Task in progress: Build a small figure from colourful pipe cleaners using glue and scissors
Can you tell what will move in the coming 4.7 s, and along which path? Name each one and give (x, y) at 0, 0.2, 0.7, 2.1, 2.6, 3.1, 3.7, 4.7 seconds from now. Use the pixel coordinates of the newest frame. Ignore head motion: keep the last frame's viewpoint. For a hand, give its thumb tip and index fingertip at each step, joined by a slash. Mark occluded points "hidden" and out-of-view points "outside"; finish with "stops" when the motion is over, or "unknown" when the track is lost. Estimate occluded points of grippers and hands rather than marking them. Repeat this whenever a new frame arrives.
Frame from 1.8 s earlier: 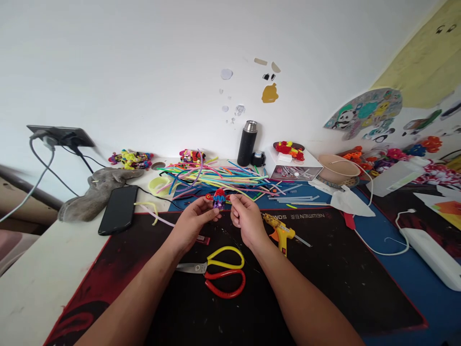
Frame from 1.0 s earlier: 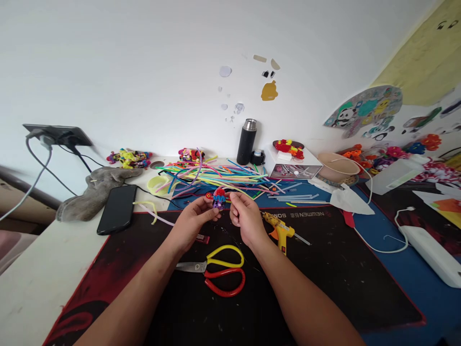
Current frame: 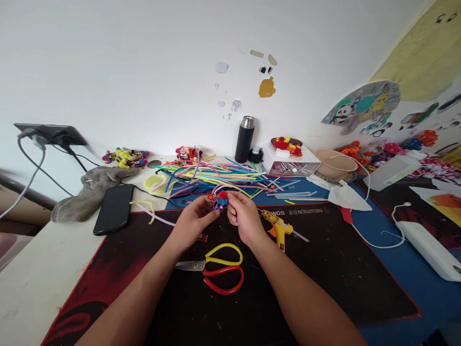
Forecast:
small blue, red and purple pipe cleaner figure: (220, 200) (220, 200) (220, 200) (212, 194) (212, 194) (211, 194) (212, 193) (206, 189)
left hand: (225, 211)/(221, 205) (224, 211)/(220, 205) (224, 211)/(221, 204) (214, 203)/(207, 200) (215, 204)/(208, 201) (214, 203)/(208, 200) (216, 202)/(210, 201) (211, 199)/(204, 195)
right hand: (225, 194)/(225, 196) (225, 194)/(225, 196) (224, 194)/(224, 197) (229, 188)/(224, 195) (227, 190)/(228, 198) (226, 190)/(223, 197) (212, 202)/(214, 202) (217, 199)/(217, 198)

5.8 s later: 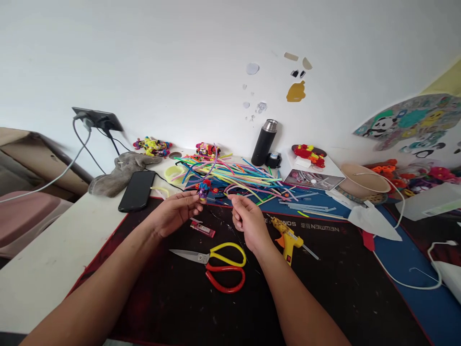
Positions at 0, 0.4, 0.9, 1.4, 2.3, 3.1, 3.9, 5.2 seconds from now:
small blue, red and purple pipe cleaner figure: (205, 188) (211, 194) (207, 191) (197, 193) (191, 203) stops
pale pink pipe cleaner: (161, 194) (161, 194) (161, 194) (161, 194) (161, 194) (184, 212) hidden (229, 194)
left hand: (203, 197)/(200, 195) (206, 200)/(206, 201) (204, 199)/(204, 200) (197, 201)/(193, 197) (191, 204)/(187, 209) (190, 214)/(190, 213) unknown
right hand: (230, 197)/(227, 197) (230, 197)/(226, 198) (228, 198)/(225, 199) (231, 197)/(226, 198) (229, 198)/(225, 200) (227, 198)/(223, 201) (225, 200)/(223, 203) (243, 191)/(238, 197)

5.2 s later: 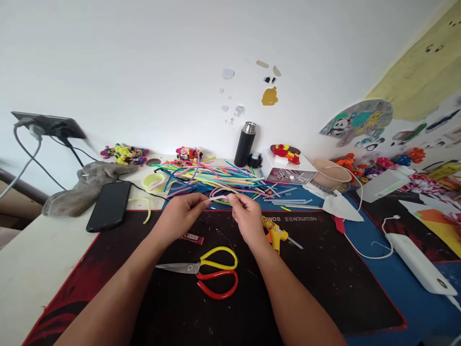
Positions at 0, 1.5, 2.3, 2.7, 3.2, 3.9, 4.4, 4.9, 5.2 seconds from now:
small blue, red and purple pipe cleaner figure: (178, 212) (178, 212) (178, 212) (178, 212) (178, 212) (179, 210) (179, 210) (187, 200) (195, 191)
pale pink pipe cleaner: (215, 198) (218, 189) (209, 184) (219, 231) (221, 239) (215, 244) (214, 245) (214, 246) (212, 249)
left hand: (212, 201)/(208, 211) (200, 193)/(200, 195) (176, 175)/(174, 177) (207, 198)/(203, 201) unknown
right hand: (228, 193)/(224, 200) (245, 184)/(246, 194) (254, 183)/(250, 191) (228, 195)/(221, 201) (210, 208)/(208, 219) (210, 207)/(207, 219) (209, 209)/(206, 220) (207, 209)/(206, 221) (205, 211)/(203, 223)

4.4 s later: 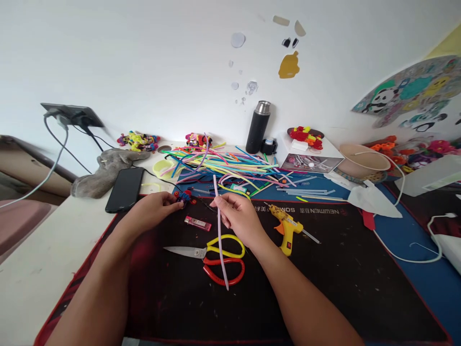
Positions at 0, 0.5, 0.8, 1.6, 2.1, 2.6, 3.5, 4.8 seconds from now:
small blue, red and purple pipe cleaner figure: (184, 196) (188, 186) (191, 175) (203, 176) (195, 172) (202, 178) (205, 179) (209, 180)
pale pink pipe cleaner: (220, 234) (219, 235) (218, 237) (214, 238) (212, 245) (215, 248) (219, 242) (217, 244)
right hand: (214, 196)/(212, 207) (212, 196)/(212, 208) (210, 198)/(209, 210) (205, 201)/(206, 211) (200, 207)/(202, 218) (204, 202)/(207, 211) (216, 194)/(214, 203) (212, 196)/(211, 204)

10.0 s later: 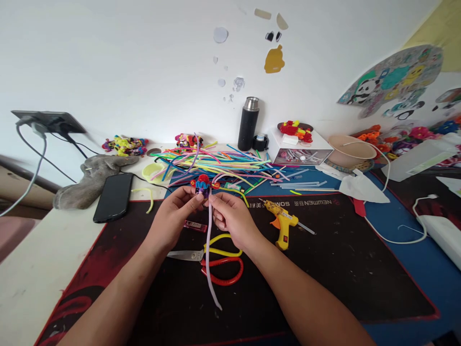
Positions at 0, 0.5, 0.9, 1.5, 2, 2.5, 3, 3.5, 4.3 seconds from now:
small blue, red and purple pipe cleaner figure: (203, 184) (203, 183) (199, 182) (175, 194) (174, 199) hidden hidden hidden hidden
pale pink pipe cleaner: (207, 250) (207, 249) (207, 250) (208, 251) (206, 252) (219, 254) (227, 252) (228, 242) (225, 237)
left hand: (204, 194)/(200, 195) (204, 194)/(200, 196) (199, 192)/(196, 194) (179, 198)/(168, 203) (171, 184)/(166, 188) (203, 199)/(212, 198) (203, 200)/(208, 204) (201, 195)/(203, 200) (203, 187)/(198, 199)

